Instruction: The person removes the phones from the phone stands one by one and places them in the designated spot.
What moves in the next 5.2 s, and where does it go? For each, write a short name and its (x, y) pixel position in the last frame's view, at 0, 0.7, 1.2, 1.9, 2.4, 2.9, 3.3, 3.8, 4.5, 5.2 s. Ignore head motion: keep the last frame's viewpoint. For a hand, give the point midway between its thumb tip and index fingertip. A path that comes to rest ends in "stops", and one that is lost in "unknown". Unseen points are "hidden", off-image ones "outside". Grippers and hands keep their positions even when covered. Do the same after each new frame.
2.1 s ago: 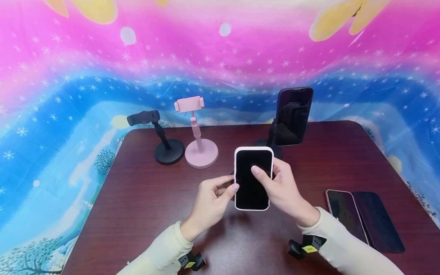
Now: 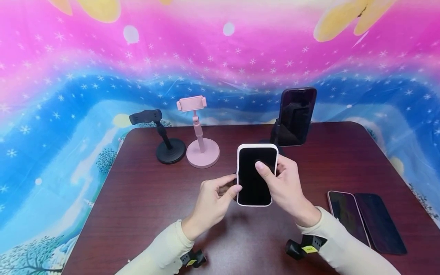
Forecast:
phone in white case: (256, 175) (257, 174) (258, 174) (258, 172) (259, 171) (261, 169) (264, 167) (271, 162) stops
black phone stand with hinged arm: hidden hidden hidden (247, 192) (246, 191) (243, 187) (243, 183) (246, 178) stops
left hand: (244, 183) (244, 183) (245, 183) (245, 183) (246, 185) (246, 186) (247, 188) (251, 191) stops
right hand: (257, 163) (259, 162) (259, 161) (260, 159) (262, 157) (264, 154) (267, 152) (274, 144) stops

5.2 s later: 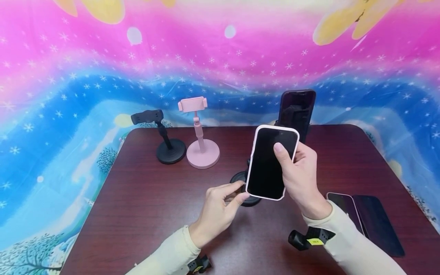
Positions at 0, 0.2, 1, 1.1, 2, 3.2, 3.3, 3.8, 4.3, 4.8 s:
phone in white case: (272, 162) (272, 162) (273, 161) (274, 161) (278, 161) (289, 166) (290, 167) (296, 173) (300, 182) (301, 185)
black phone stand with hinged arm: (245, 177) (245, 177) (246, 177) (246, 177) (248, 177) (246, 174) (246, 172) (242, 158) (238, 146) (238, 142)
left hand: (251, 190) (251, 191) (253, 191) (253, 191) (257, 189) (243, 170) (242, 167) (237, 151) (233, 139) (234, 132)
right hand: (276, 144) (276, 144) (278, 143) (278, 143) (283, 142) (293, 146) (295, 147) (301, 154) (304, 164) (305, 167)

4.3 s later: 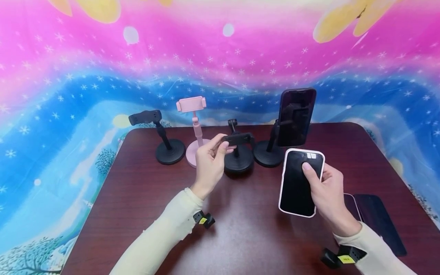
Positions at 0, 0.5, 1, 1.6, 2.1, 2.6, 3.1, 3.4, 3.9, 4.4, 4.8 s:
phone in white case: (301, 183) (302, 185) (306, 186) (315, 192) (319, 197) (323, 202) (323, 209) (322, 212) stops
left hand: (233, 139) (234, 132) (234, 129) (233, 130) (235, 131) (237, 133) stops
right hand: (305, 164) (306, 167) (309, 169) (317, 177) (320, 182) (323, 187) (322, 194) (321, 197) (322, 199) stops

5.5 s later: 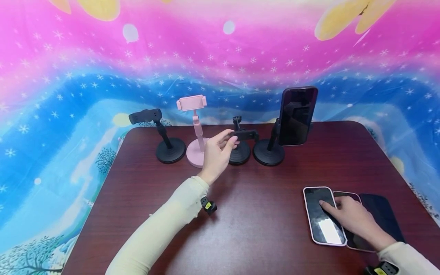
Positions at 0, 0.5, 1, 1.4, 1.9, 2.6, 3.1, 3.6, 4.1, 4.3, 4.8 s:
left hand: (238, 134) (238, 134) (238, 134) (237, 135) (237, 135) (237, 135) (237, 135) (236, 135) (235, 136) (233, 138) (230, 146)
right hand: (327, 209) (333, 212) (335, 214) (337, 212) (339, 212) (328, 207) (323, 205) (322, 202) (315, 198) (312, 196) (310, 187)

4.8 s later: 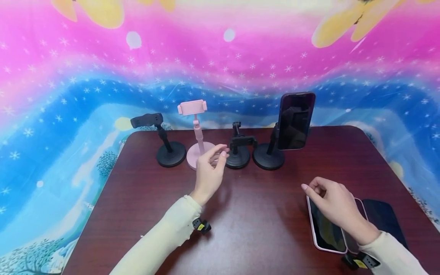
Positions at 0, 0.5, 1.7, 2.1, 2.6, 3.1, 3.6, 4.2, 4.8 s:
black round-base phone stand: (272, 144) (272, 144) (272, 144) (272, 144) (272, 144) (272, 144) (275, 141) (275, 141) (277, 154)
left hand: (230, 149) (244, 159) (270, 149) (273, 143) (274, 136) (278, 133) (282, 131) (284, 131) (282, 135)
right hand: (309, 191) (308, 183) (312, 164) (311, 154) (310, 137) (304, 128) (301, 127) (300, 128) (299, 134)

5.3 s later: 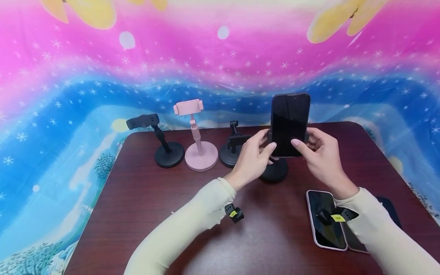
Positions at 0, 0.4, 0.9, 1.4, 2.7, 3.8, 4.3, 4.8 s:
black phone: (289, 125) (288, 128) (278, 133) (263, 135) (234, 143) (229, 149) (232, 152) (232, 157)
black round-base phone stand: (276, 162) (274, 166) (264, 174) (253, 177) (232, 182) (229, 185) (230, 189) (231, 191)
left hand: (278, 136) (274, 137) (263, 143) (248, 147) (226, 154) (221, 159) (224, 162) (226, 165)
right hand: (296, 136) (295, 138) (285, 145) (270, 147) (245, 155) (239, 160) (242, 163) (241, 168)

